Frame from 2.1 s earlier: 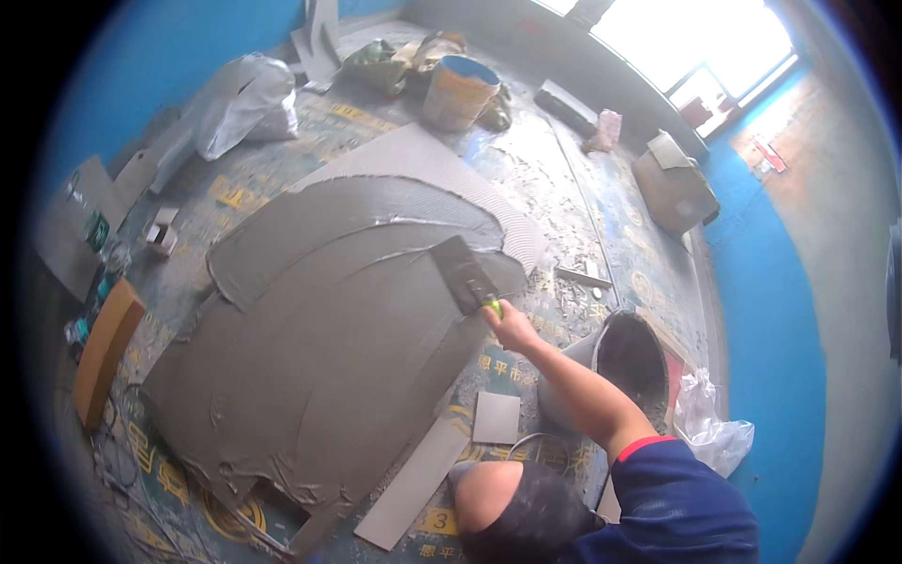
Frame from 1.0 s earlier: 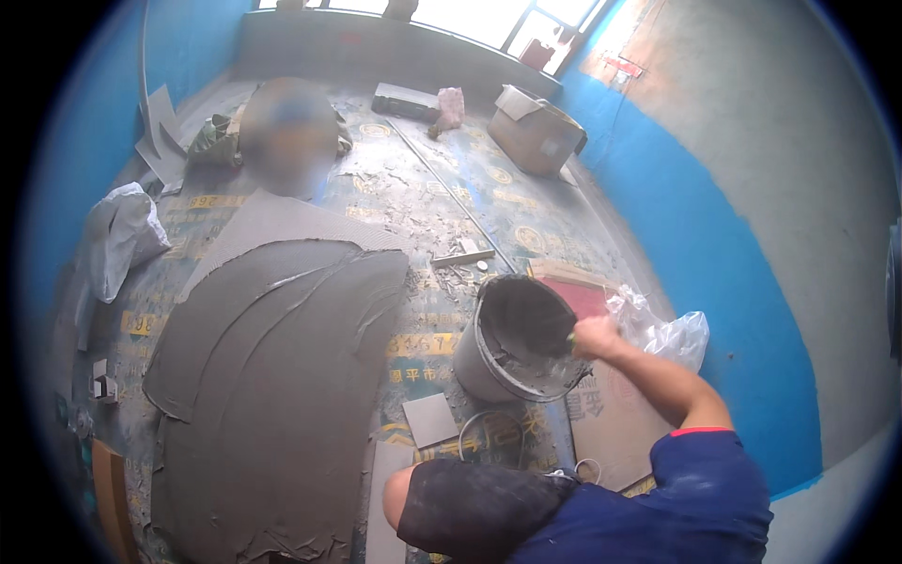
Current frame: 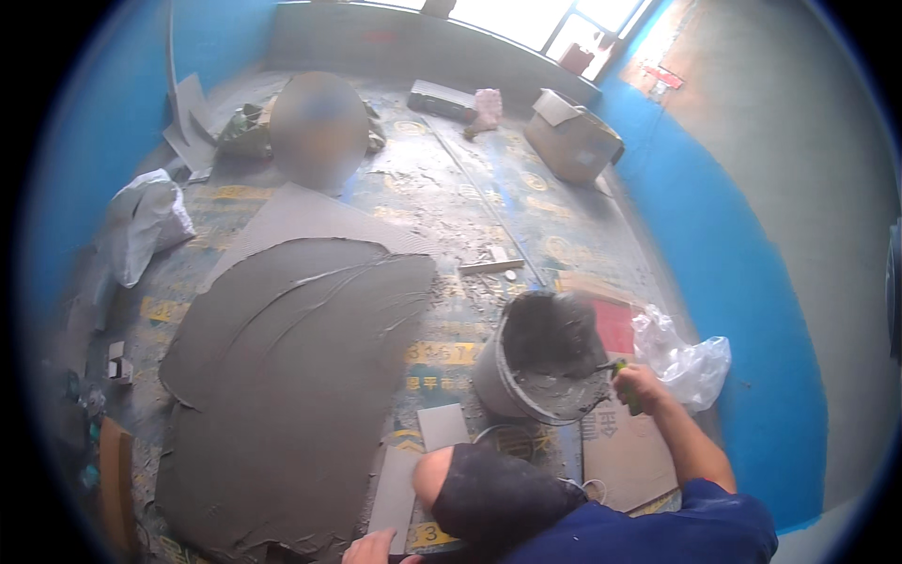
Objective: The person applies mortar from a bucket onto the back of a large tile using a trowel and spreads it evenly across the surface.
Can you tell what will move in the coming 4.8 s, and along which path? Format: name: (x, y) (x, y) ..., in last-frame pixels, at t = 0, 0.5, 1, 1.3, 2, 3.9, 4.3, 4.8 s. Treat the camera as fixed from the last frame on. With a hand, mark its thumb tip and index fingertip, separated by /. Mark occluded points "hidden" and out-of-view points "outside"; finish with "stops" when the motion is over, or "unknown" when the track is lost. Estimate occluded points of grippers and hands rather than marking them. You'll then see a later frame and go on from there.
green-handled trowel: (592, 371) (435, 224) (421, 251) (377, 260) (248, 283) (493, 240) (393, 242) (277, 244)
left hand: (410, 561)/(393, 533) outside/(371, 562) outside outside outside outside outside outside
right hand: (617, 379)/(616, 381) (451, 272)/(452, 268) (421, 274)/(429, 279) (379, 265)/(375, 282) (256, 287)/(271, 303) (488, 235)/(488, 245) (396, 251)/(387, 262) (285, 246)/(284, 260)

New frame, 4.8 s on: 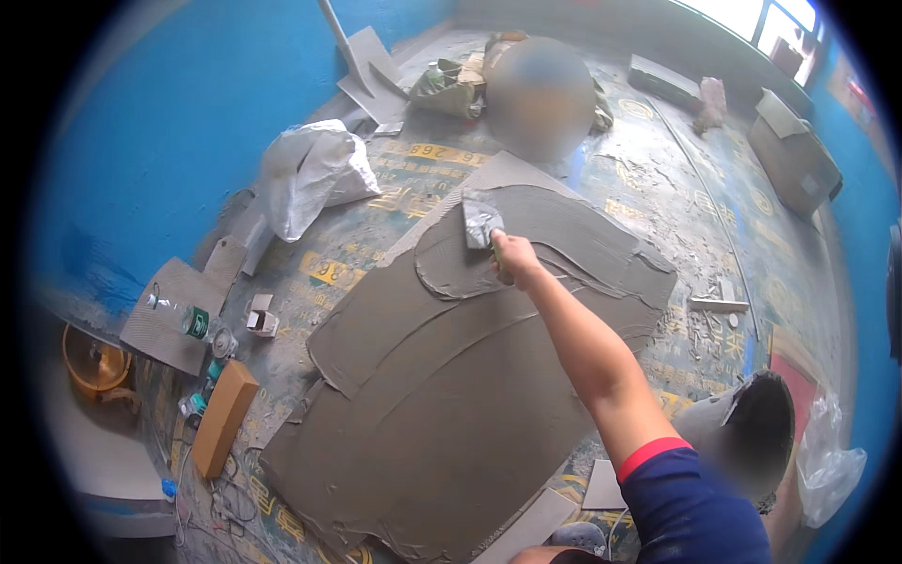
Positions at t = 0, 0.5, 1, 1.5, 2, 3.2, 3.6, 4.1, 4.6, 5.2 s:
green-handled trowel: (485, 226) (406, 344) (643, 294) (678, 366) (755, 451) (777, 409) (500, 256) (473, 245) (499, 204) (533, 177)
right hand: (494, 230)/(491, 246) (427, 351)/(444, 352) (634, 306)/(636, 318) (666, 398)/(656, 410) (763, 475)/(769, 471) (782, 461)/(779, 464) (518, 308)/(525, 301) (492, 287)/(506, 277) (515, 221)/(525, 227) (532, 186)/(543, 197)

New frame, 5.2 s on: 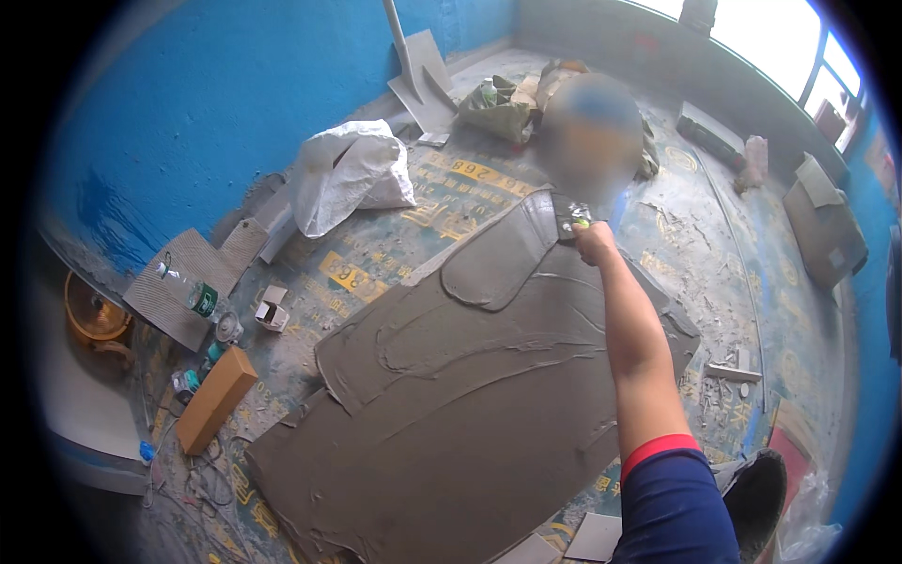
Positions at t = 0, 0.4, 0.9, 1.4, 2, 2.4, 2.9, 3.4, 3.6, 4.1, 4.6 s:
green-handled trowel: (572, 219) (629, 231) (548, 221) (616, 243) (573, 241) (681, 268) (553, 235) (484, 274) (442, 308) (575, 245) (541, 208)
right hand: (570, 227)/(578, 240) (624, 245)/(633, 255) (569, 226)/(569, 237) (627, 237)/(626, 245) (575, 251)/(578, 261) (667, 280)/(675, 286) (576, 239)/(574, 253) (508, 283)/(509, 299) (466, 321)/(468, 333) (581, 262)/(588, 262) (554, 205)/(555, 222)

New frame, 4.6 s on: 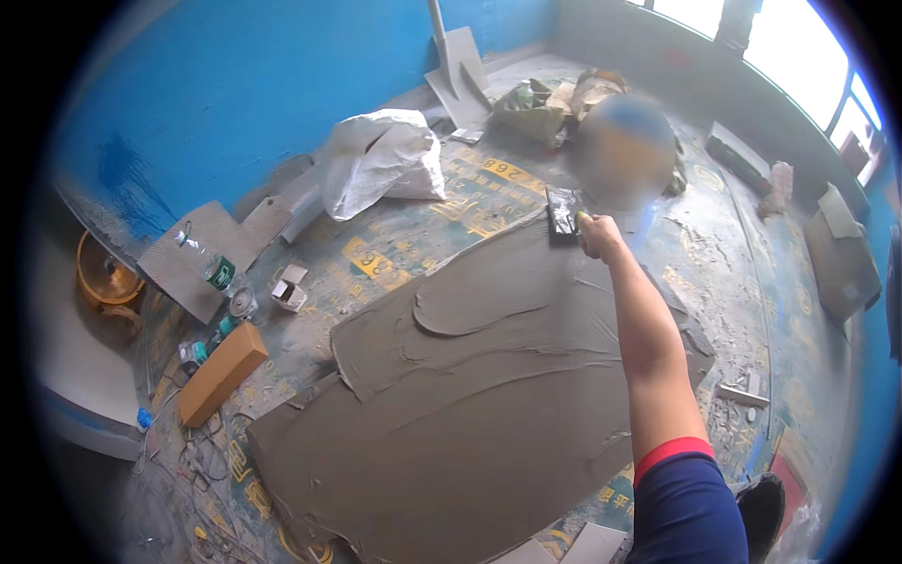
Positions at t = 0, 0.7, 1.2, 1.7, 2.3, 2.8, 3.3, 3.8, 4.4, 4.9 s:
green-handled trowel: (565, 216) (339, 313) (437, 309) (336, 315) (577, 332) (686, 377) (711, 408) hidden hidden outside
left hand: outside outside outside outside outside outside outside outside outside (266, 501)/(277, 506)
right hand: (578, 213)/(577, 230) (364, 322)/(365, 333) (453, 330)/(458, 338) (360, 322)/(365, 329) (568, 369)/(589, 357) (677, 393)/(673, 397) (709, 461)/(698, 466) outside (618, 563)/(610, 562) (618, 479)/(592, 479)

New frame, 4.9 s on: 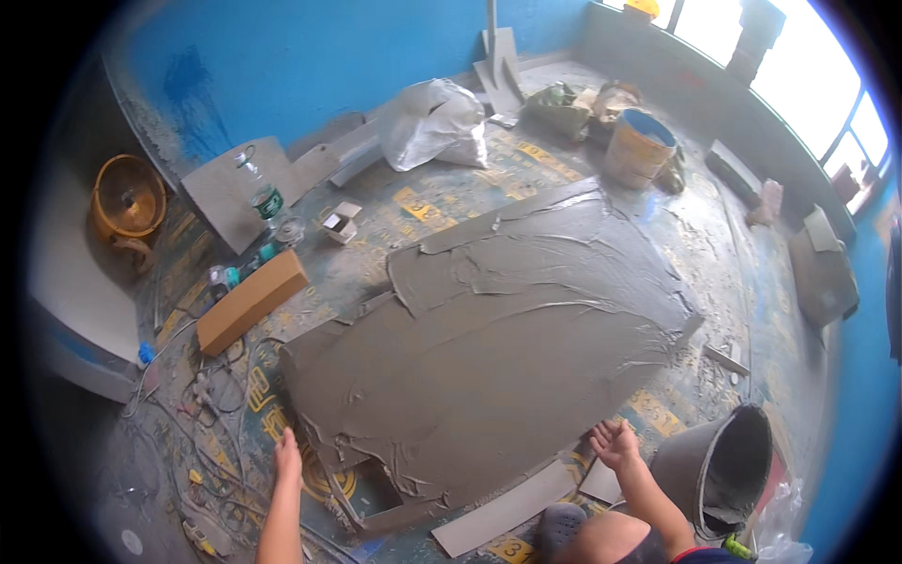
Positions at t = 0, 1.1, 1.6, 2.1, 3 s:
large mortar-coated tile: (493, 352) (497, 342) (488, 344) (484, 345) (508, 316)
left hand: (283, 432)/(292, 440) (282, 416)/(302, 433) (258, 415)/(276, 432) (211, 401)/(221, 423) unknown
right hand: (624, 419)/(599, 421) (623, 400)/(596, 393) (621, 401)/(593, 395) (637, 395)/(610, 391) (682, 368)/(656, 365)

